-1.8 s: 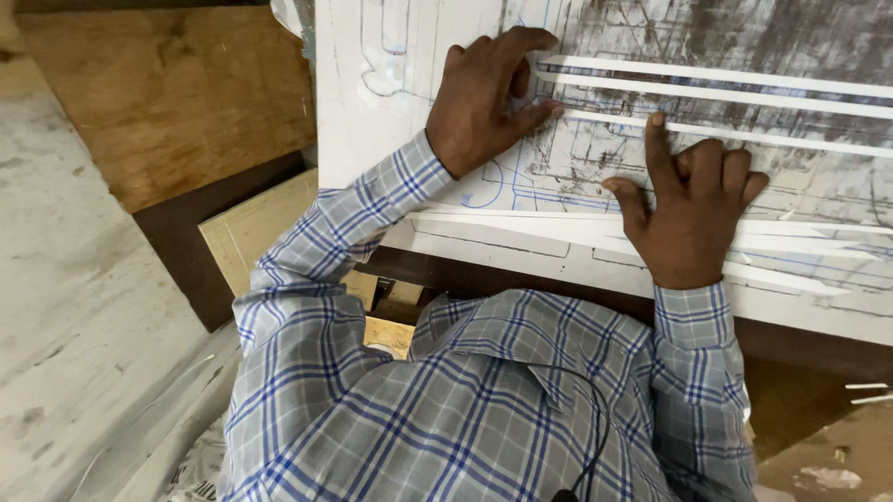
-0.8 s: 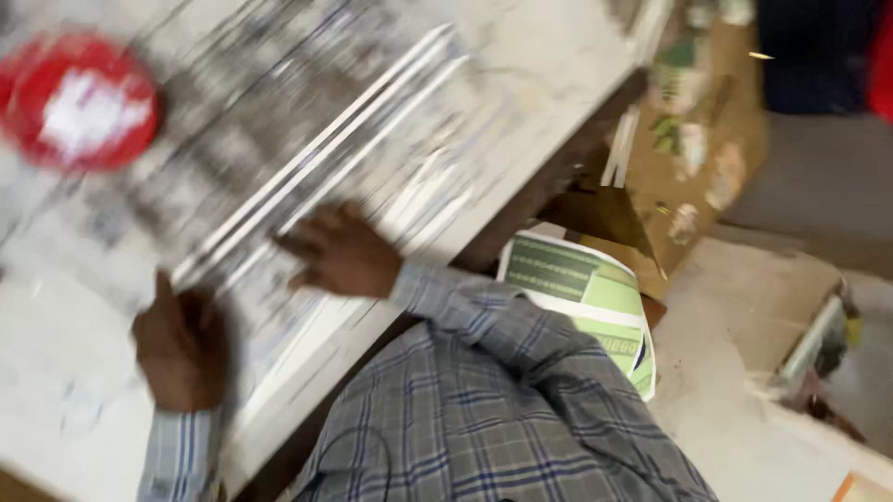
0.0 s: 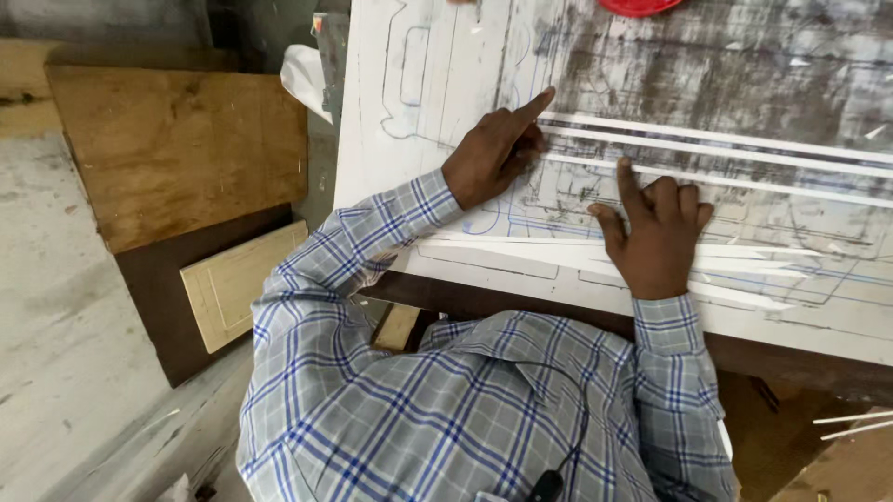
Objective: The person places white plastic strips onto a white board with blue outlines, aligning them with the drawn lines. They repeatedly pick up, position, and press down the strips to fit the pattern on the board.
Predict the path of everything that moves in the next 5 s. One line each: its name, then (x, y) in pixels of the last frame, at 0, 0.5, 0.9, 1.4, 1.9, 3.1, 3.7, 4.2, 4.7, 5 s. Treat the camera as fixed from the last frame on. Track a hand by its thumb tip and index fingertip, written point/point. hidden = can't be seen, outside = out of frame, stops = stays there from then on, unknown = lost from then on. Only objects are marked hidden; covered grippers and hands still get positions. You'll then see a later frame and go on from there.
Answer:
left hand: (532, 156)/(546, 89) (533, 154)/(546, 90) (535, 150)/(528, 64) (526, 154)/(546, 79) (535, 158)/(536, 70) (529, 159)/(544, 77) (527, 160)/(541, 78) (529, 162)/(545, 80) stops
right hand: (589, 208)/(621, 163) (597, 212)/(624, 170) (597, 213)/(622, 168) (591, 214)/(620, 171) (589, 210)/(620, 168) (683, 214)/(698, 188) (820, 231)/(836, 211) (715, 215)/(727, 191) (711, 213)/(724, 190) (718, 216)/(736, 192)

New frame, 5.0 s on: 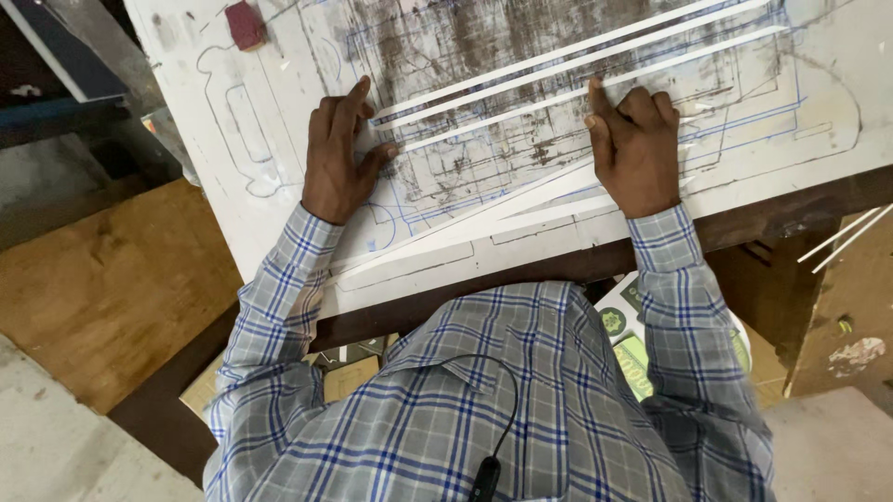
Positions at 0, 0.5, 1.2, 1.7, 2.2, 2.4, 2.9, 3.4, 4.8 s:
long white plastic strip: hidden hidden hidden hidden (570, 197) (587, 205) (575, 209) (528, 194) (587, 206)
left hand: (395, 151)/(364, 78) (388, 148)/(363, 82) (451, 226)/(442, 153) (462, 242)/(496, 204) (468, 226)/(490, 172) (486, 224)/(510, 169) (485, 221)/(503, 172) (473, 217)/(488, 165) outside
right hand: (586, 118)/(590, 89) (676, 83)/(672, 73) (860, 70)/(829, 61) (683, 171)/(711, 126) (694, 192)/(695, 163) (654, 203)/(639, 178) (632, 200)/(620, 190) (601, 231)/(587, 218) (662, 197)/(644, 183)

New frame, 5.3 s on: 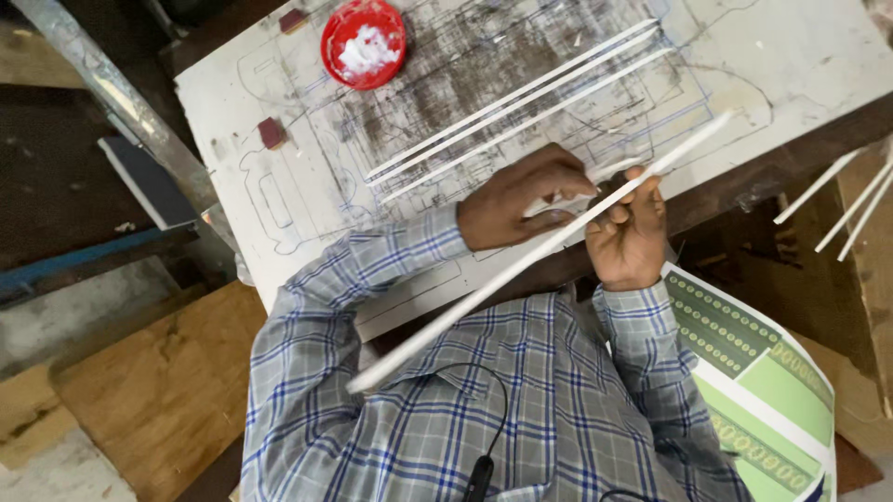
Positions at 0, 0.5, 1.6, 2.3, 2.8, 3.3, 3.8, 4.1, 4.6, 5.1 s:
long white plastic strip: (555, 241) (561, 240) (748, 184) (808, 205) (835, 254) (746, 248) (798, 194) (663, 191) (519, 188) (517, 162)
left hand: (566, 219)/(586, 187) (581, 232)/(587, 223) (562, 264)/(578, 240) (591, 195)/(571, 180) (662, 235)/(682, 170) (724, 295)/(731, 279) (593, 334)/(589, 326) (530, 237)/(497, 185) (485, 198)/(492, 136) (486, 170)/(491, 121)
right hand: (657, 185)/(634, 177) (669, 186)/(646, 180) (750, 188)/(737, 171) (804, 217)/(817, 203) (870, 210)/(891, 204) (832, 218)/(839, 201) (865, 160)/(862, 146) (772, 116)/(781, 103) (548, 184)/(549, 170) (549, 157)/(545, 149)

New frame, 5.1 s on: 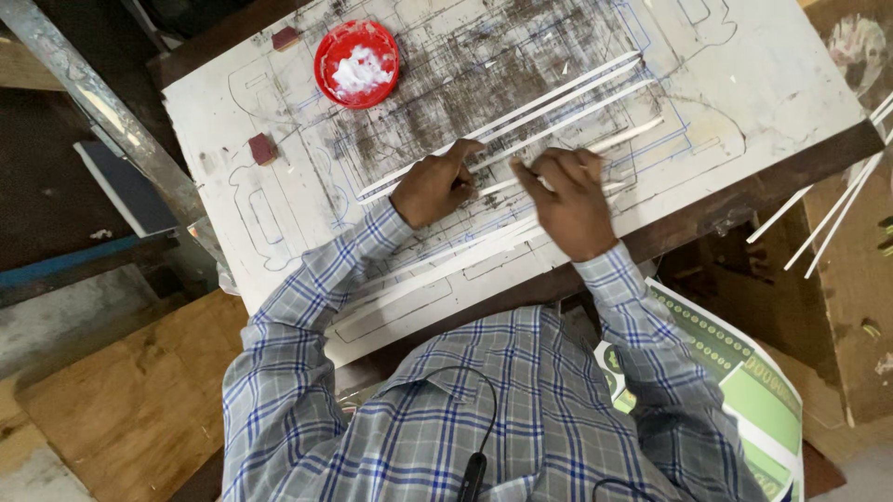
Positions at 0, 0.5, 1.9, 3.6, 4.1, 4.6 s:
long white plastic strip: (502, 185) (513, 147) (527, 155) (502, 160) (474, 156) (445, 160)
left hand: (474, 192)/(478, 145) (483, 160)/(483, 113) (481, 165)/(476, 94) (452, 189)/(435, 123) (386, 224)/(347, 158) (364, 208)/(325, 171)
right hand: (532, 183)/(529, 175) (651, 117)/(673, 87) (645, 130)/(658, 100) unknown

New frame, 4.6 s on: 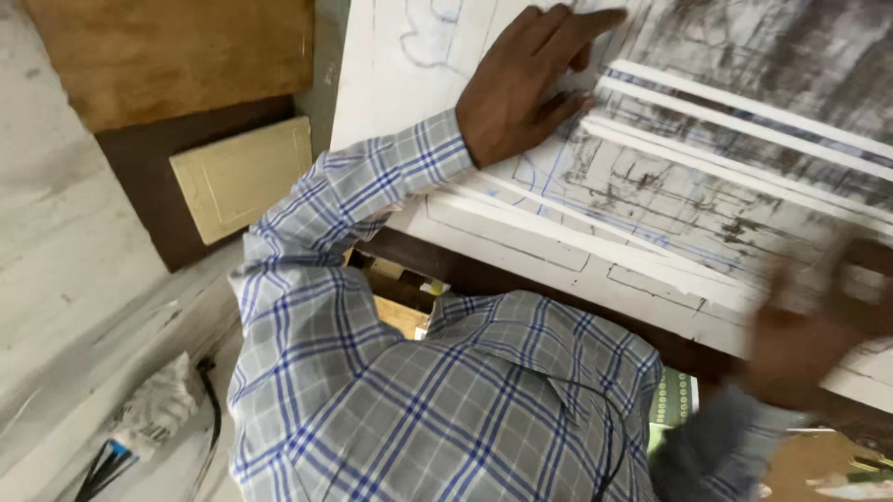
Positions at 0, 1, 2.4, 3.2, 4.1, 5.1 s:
long white plastic strip: (774, 188) (788, 188) (836, 217) (794, 208) stops
left hand: (585, 101)/(612, 16) (585, 118)/(616, 27) (589, 134)/(623, 45) (587, 131)/(625, 47) (580, 106)/(617, 35) (581, 92)/(601, 18)

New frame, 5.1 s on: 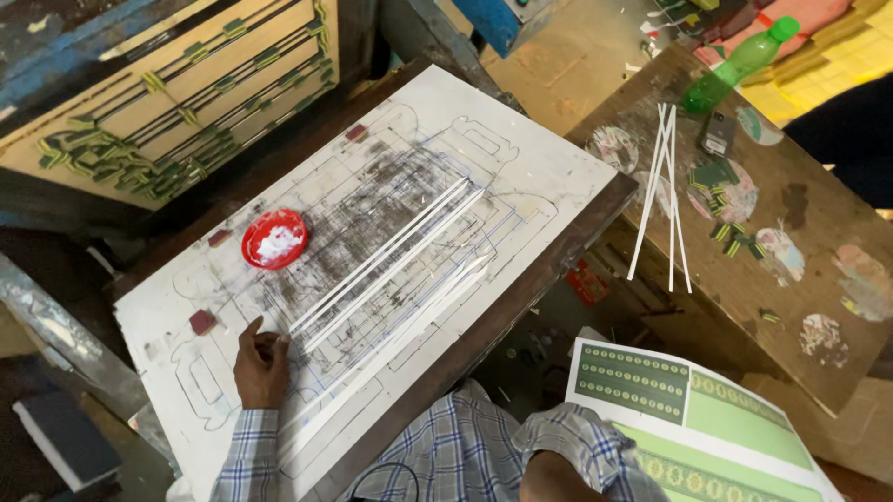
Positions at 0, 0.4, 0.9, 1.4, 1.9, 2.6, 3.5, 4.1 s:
long white plastic strip: hidden hidden hidden hidden (411, 328) (418, 300) (440, 308) (449, 312)
left hand: (285, 339)/(260, 320) (283, 337)/(258, 319) (289, 337)/(259, 314) (404, 358)/(391, 307) (390, 344)/(391, 306) (391, 326)/(379, 279) (456, 307)/(457, 277) (411, 300)/(397, 260)
right hand: outside/(650, 493) (614, 490)/(613, 457) (514, 325)/(512, 297) (515, 250)/(517, 236) (517, 247)/(516, 236) (462, 285)/(451, 278) (492, 267)/(474, 269) (507, 268)/(491, 269)

